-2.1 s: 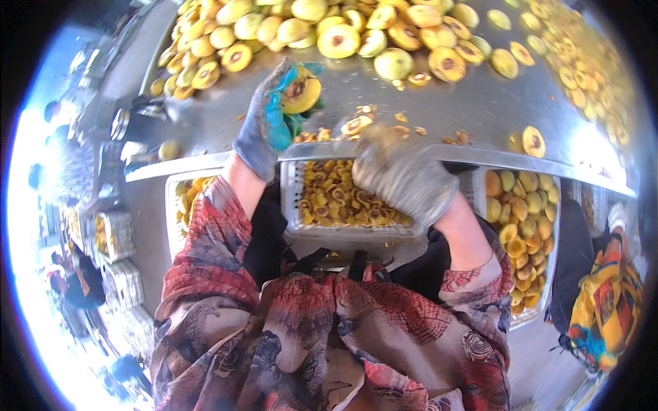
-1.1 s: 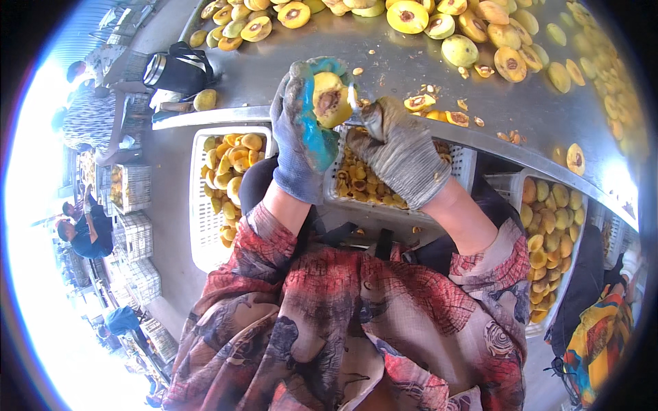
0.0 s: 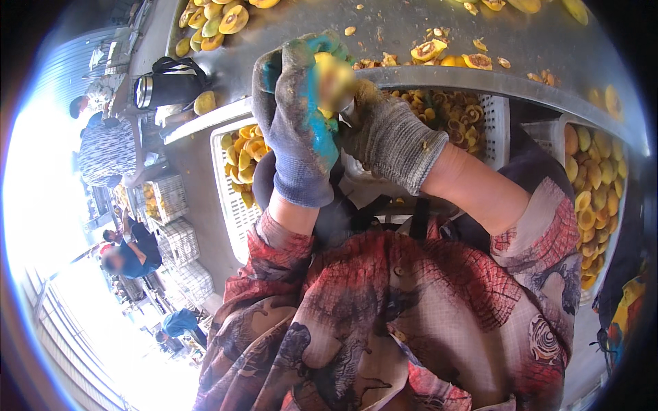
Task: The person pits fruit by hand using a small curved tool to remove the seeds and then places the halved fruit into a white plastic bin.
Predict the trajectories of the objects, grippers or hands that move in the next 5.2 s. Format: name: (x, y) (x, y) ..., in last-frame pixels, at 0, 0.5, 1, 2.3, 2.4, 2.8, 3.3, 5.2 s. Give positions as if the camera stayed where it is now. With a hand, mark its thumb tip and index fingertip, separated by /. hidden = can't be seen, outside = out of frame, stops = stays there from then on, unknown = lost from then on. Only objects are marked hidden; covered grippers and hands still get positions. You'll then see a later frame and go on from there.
curved metal pitting tool: (347, 106) (348, 127) (346, 126) (355, 152) (363, 149) (390, 140) (408, 109) (388, 92)
yellow peach half: (332, 82) (334, 96) (343, 94) (299, 82) (271, 96) hidden hidden hidden
left hand: (332, 76)/(310, 47) (309, 70)/(315, 61) (338, 70)/(333, 52) (260, 66)/(272, 52) (227, 84)/(241, 69) (201, 63)/(185, 53) outside outside
right hand: (337, 133)/(325, 114) (331, 160)/(333, 154) (329, 167)/(332, 160) (355, 168)/(350, 132) (399, 142)/(389, 118) (395, 161)/(396, 139) (396, 129)/(388, 107) (374, 126)/(379, 86)

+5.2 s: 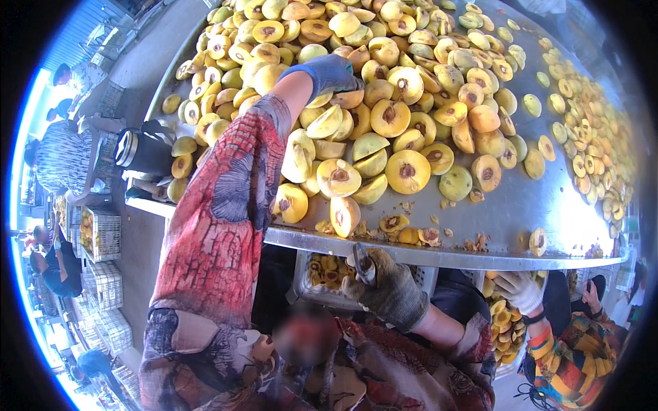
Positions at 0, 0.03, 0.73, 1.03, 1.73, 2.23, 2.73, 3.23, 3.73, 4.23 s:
curved metal pitting tool: (362, 262) (363, 264) (368, 235) (385, 236) (359, 238) (341, 237) (336, 262) (338, 281) (336, 287) (351, 254)
orange-yellow peach half: (347, 95) (347, 95) (317, 190) (342, 243) (337, 236) (342, 255) (337, 259) (338, 257) (312, 234) (330, 269)
left hand: (360, 87)/(349, 80) (360, 87)/(349, 80) (276, 168)/(313, 151) (350, 248)/(349, 216) (303, 212)/(345, 203) (329, 247)/(343, 218) (326, 241)/(343, 224) (335, 240)/(345, 220) (287, 219)/(327, 195) (321, 246)/(332, 232)
right hand: (346, 285)/(356, 255) (347, 286)/(357, 257) (347, 257)/(367, 237) (361, 256)/(379, 239) (350, 261)/(363, 243) (336, 274)/(333, 255) (315, 280)/(321, 254) (326, 309)/(323, 305) (330, 314)/(332, 298) (369, 269)/(372, 255)

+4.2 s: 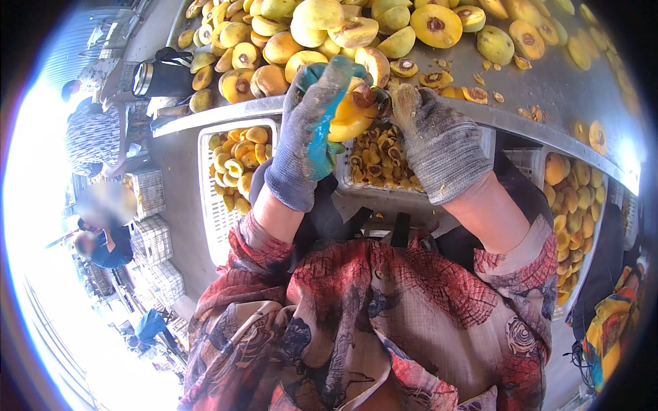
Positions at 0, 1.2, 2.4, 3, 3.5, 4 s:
curved metal pitting tool: (380, 103) hidden (381, 92) (402, 66) (381, 96) (375, 102)
pale yellow peach half: (320, 13) (320, 13) (349, 64) (384, 99) (352, 87) (357, 92)
left hand: (333, 73)/(349, 67) (221, 161)/(207, 146) (297, 44)/(338, 29) (371, 78)/(380, 62) (306, 64)/(348, 45) (344, 70)/(357, 54)
right hand: (405, 120)/(407, 103) (413, 158)/(418, 143) (371, 120)/(382, 95) (406, 102)/(403, 69) (374, 122)/(379, 96) (374, 130)/(380, 107)

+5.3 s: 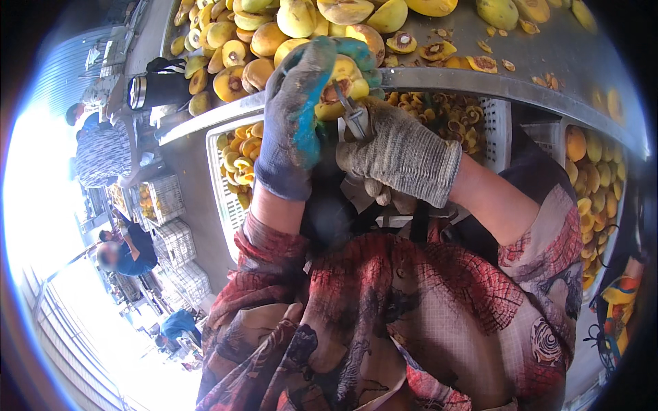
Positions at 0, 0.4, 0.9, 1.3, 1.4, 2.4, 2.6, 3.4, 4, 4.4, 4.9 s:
curved metal pitting tool: (353, 115) (356, 126) (357, 124) (353, 137) (356, 141) (368, 119) (368, 118) (368, 115) (397, 59) (375, 91) (359, 108)
pale yellow peach half: (340, 87) (356, 97) (351, 101) (353, 113) (361, 109) (334, 79) (301, 80) hidden hidden hidden hidden
golden peach half: (230, 83) (230, 83) (230, 83) (230, 83) (230, 83) (230, 83) (230, 83) (234, 77) (326, 56) (332, 89) (334, 99)
left hand: (313, 62)/(338, 52) (340, 77)/(346, 56) (352, 79)/(350, 49) (344, 94)/(348, 62) (345, 90)/(355, 67) (328, 68)/(319, 42) (273, 81)/(270, 58) (230, 80)/(219, 68) (263, 47)/(302, 28) (310, 77)/(311, 46) (307, 82)/(311, 57)
right hand: (340, 161)/(341, 145) (339, 155)/(338, 135) (344, 166)/(352, 164) (344, 178)/(357, 180) (349, 180)/(356, 182) (376, 143)/(373, 117) (418, 133)/(407, 114) (367, 138)/(375, 108) (367, 103)/(378, 78) (371, 120)/(376, 94) (345, 137)/(350, 109)

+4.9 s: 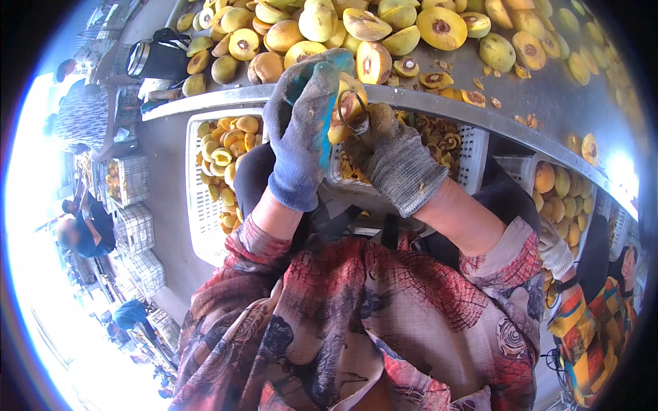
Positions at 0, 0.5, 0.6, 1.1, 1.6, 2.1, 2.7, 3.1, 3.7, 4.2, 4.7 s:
curved metal pitting tool: (357, 118) (366, 126) (360, 129) (357, 136) (357, 149) (364, 135) (414, 130) (412, 132) (371, 100) (414, 79) (394, 101)
golden peach half: (347, 105) (351, 90) (349, 94) (350, 103) (355, 99) (368, 92) hidden hidden hidden hidden hidden
greenish-yellow peach half: (318, 21) (318, 21) (318, 21) (318, 21) (318, 21) (318, 21) (318, 21) (317, 9) (343, 87) (357, 99) (355, 90)
left hand: (331, 84)/(336, 63) (352, 83)/(351, 51) (357, 86)/(352, 56) (368, 98)/(369, 70) (371, 116)/(381, 79) (351, 71)/(354, 53) (251, 82)/(224, 57) (330, 18)/outside (300, 53)/(348, 46) (344, 73)/(363, 59) (348, 67)/(365, 55)
right hand: (339, 142)/(348, 118) (338, 142)/(346, 120) (333, 147)/(339, 132) (334, 162)/(332, 151) (342, 181)/(342, 186) (346, 165)/(351, 158) (423, 145)/(420, 132) (413, 147)/(416, 122) (363, 124)/(373, 101) (391, 107)/(408, 69) (383, 127)/(387, 97)

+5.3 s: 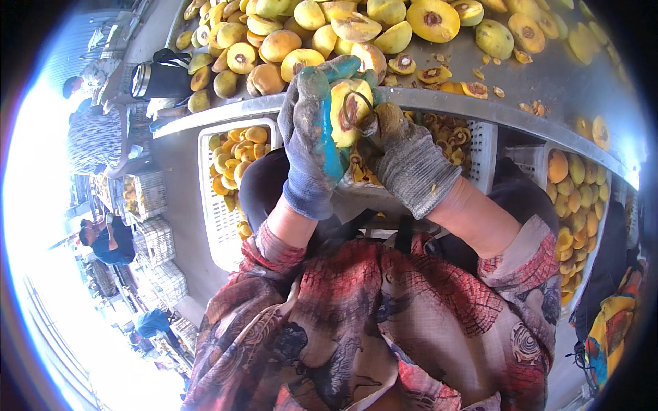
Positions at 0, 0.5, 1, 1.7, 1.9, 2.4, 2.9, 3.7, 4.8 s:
curved metal pitting tool: (364, 118) (370, 132) (364, 152) (365, 165) (378, 160) (394, 154) (399, 107) (365, 111) (361, 155)
greenish-yellow peach half: (350, 111) (348, 100) (357, 111) (359, 115) (266, 123) hidden hidden hidden hidden
yellow peach half: (302, 66) (302, 66) (302, 66) (302, 66) (302, 66) (303, 72) (300, 40) (340, 106) (346, 122)
left hand: (337, 87)/(344, 69) (355, 88)/(358, 61) (365, 105)/(365, 80) (334, 96)/(354, 73) (232, 99)/(265, 81) (301, 75)/(293, 46) (285, 33)/(288, 23) (348, 94)/(329, 68) (355, 120)/(359, 85)
right hand: (363, 144)/(368, 115) (345, 158)/(349, 137) (345, 180)/(350, 173) (350, 204)/(350, 183) (393, 158)/(391, 141) (403, 162)/(408, 148) (379, 144)/(387, 122) (358, 137)/(361, 117) (342, 192)/(350, 189)

